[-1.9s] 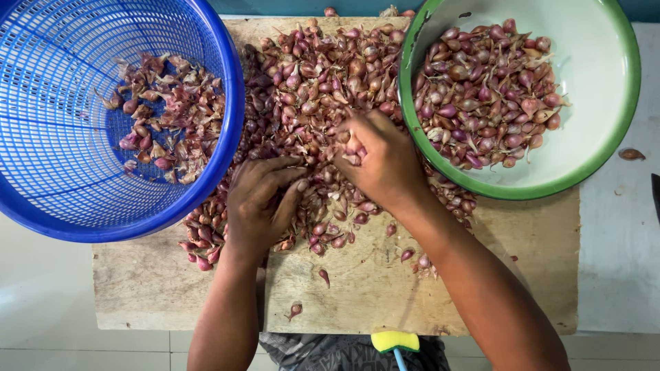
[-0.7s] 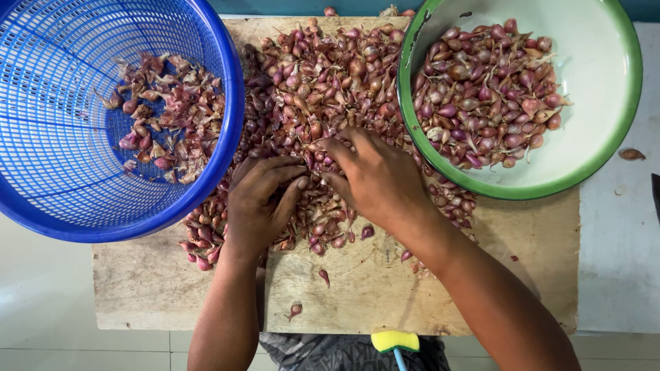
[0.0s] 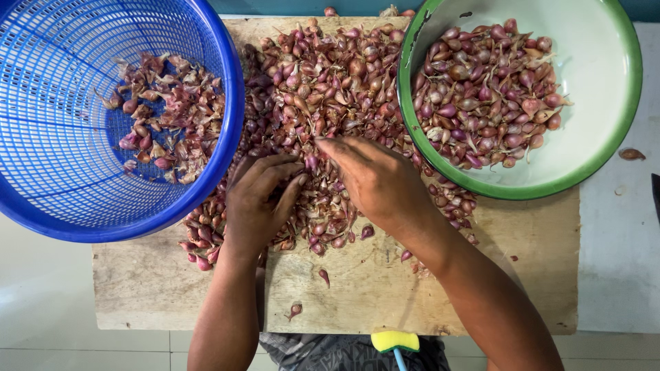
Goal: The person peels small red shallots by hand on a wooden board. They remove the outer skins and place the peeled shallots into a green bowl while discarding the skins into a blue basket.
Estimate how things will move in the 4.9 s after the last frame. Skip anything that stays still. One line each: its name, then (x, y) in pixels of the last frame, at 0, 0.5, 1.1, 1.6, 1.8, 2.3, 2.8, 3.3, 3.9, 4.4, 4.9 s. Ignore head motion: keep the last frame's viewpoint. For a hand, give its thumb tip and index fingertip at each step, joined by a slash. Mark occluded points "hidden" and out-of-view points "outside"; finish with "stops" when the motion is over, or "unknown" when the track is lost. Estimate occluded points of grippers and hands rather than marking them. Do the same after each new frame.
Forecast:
small pink shallot: hidden hidden hidden hidden hidden hidden hidden (318, 184) (339, 180) hidden hidden
left hand: (303, 178)/(298, 167) (305, 184)/(304, 172) (295, 181)/(289, 180) (296, 183)/(302, 169) (313, 188)/(306, 169) (317, 202)/(309, 202) (301, 182)/(304, 166) (317, 199)/(316, 184) (304, 187)/(305, 182) (326, 188)/(319, 165) (320, 180)/(320, 162)
right hand: (333, 161)/(321, 144) (336, 180)/(339, 170) (348, 161)/(331, 153) (329, 185)/(327, 163) (329, 190)/(320, 165) (327, 211)/(309, 184) (340, 193)/(339, 173) (335, 196)/(333, 185) (354, 183)/(361, 179) (403, 165)/(424, 152) (361, 189)/(349, 179)

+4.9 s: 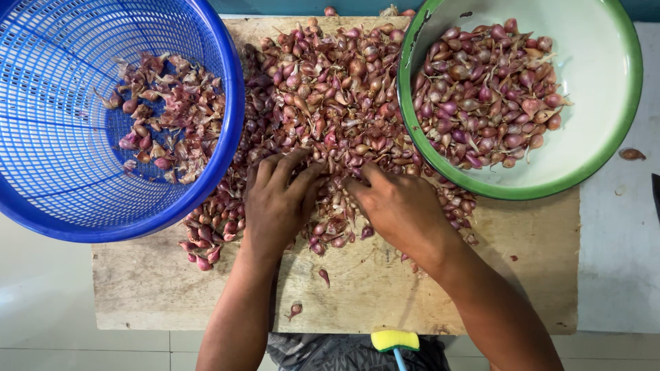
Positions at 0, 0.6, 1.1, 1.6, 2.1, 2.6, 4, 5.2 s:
left hand: (319, 180)/(319, 162) (328, 189)/(326, 170) (329, 198)/(326, 192) (328, 201)/(320, 194) (319, 193)/(319, 191) (299, 184)/(297, 194) (332, 197)/(325, 187) (324, 192)/(321, 186)
right hand: (360, 189)/(348, 179) (352, 179)/(346, 174) (335, 204)/(333, 182) (337, 196)/(337, 186) (333, 206)/(336, 186) (341, 200)/(343, 187) (344, 201)/(337, 188) (410, 171)/(404, 166)

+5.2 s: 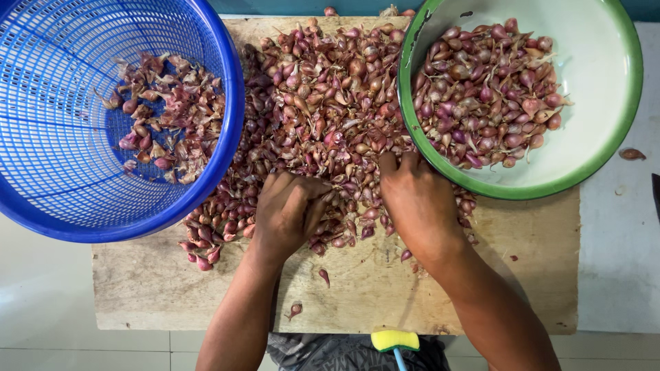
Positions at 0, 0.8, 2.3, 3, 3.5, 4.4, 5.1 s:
left hand: (325, 192)/(322, 187) (320, 195)/(325, 185) (327, 200)/(319, 192) (328, 204)/(317, 184) (324, 198)/(317, 189) (316, 203)/(319, 187) (324, 208)/(317, 191)
right hand: (411, 172)/(405, 166) (353, 200)/(329, 164) (337, 205)/(330, 189) (340, 200)/(325, 178) (333, 210)/(328, 178) (343, 197)/(335, 184) (338, 200)/(338, 188)

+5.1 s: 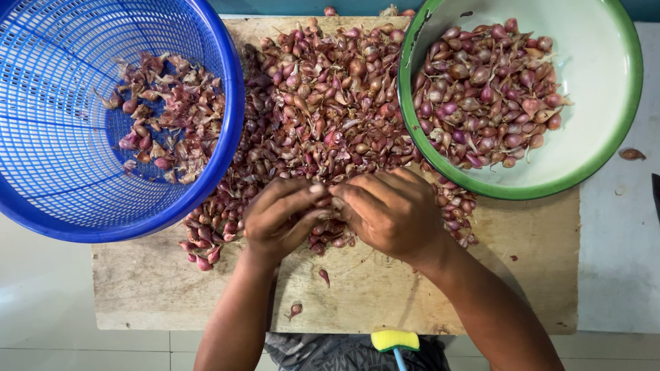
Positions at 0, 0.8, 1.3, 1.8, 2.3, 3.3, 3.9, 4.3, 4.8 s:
clump of dry shallot skins: hidden hidden (321, 201) (320, 207) (320, 203) (321, 196) (186, 189) (136, 156) hidden
left hand: (324, 208)/(317, 191) (329, 205)/(322, 189) (311, 202)/(308, 202) (312, 205)/(305, 203) (281, 182)/(278, 181) (325, 208)/(313, 199) (232, 204)/(120, 182) (156, 154)/(85, 128) (267, 175)/(287, 142)
right hand: (338, 200)/(338, 188) (341, 205)/(338, 190) (340, 207)/(332, 192) (326, 220)/(327, 191) (341, 204)/(352, 193) (337, 207)/(330, 188) (334, 213)/(334, 191) (343, 213)/(343, 189) (345, 198)/(347, 177)

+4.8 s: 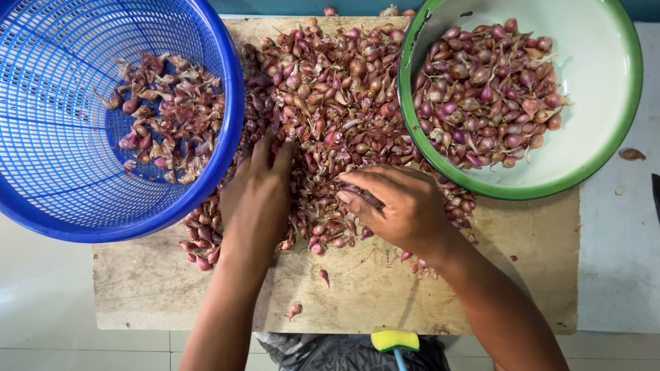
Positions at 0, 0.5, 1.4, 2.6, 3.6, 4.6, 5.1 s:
left hand: (266, 176)/(285, 142) (277, 148)/(289, 138) (309, 162)/(313, 144) (324, 189)/(336, 169) (317, 189)/(322, 184) (320, 170)/(326, 153) (339, 200)/(327, 180)
right hand: (344, 198)/(346, 177) (373, 167)/(348, 156) (356, 171)/(353, 163) (347, 199)/(341, 187) (359, 191)/(364, 172) (365, 224)/(367, 210) (350, 197)/(350, 179)

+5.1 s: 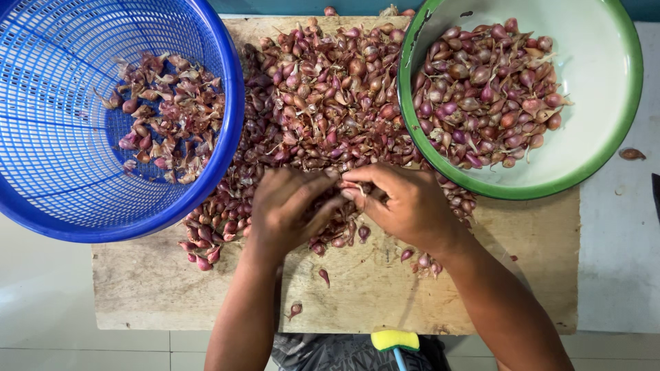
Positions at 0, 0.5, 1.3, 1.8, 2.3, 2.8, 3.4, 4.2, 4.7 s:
small red shallot: hidden hidden hidden hidden hidden hidden (331, 192) (324, 196) (379, 192)
left hand: (339, 200)/(328, 180) (331, 192)/(328, 180) (324, 173)/(322, 159) (325, 173)/(321, 157) (334, 185)/(333, 160) (340, 198)/(332, 181) (321, 192)/(319, 189) (324, 203)/(301, 209) (318, 195)/(294, 201)
right hand: (351, 197)/(350, 179) (346, 192)/(345, 178) (358, 173)/(358, 160) (344, 162)/(339, 138) (338, 175)/(337, 150) (337, 195)/(326, 157) (331, 200)/(332, 183) (334, 205)/(336, 195) (376, 206)/(398, 216)

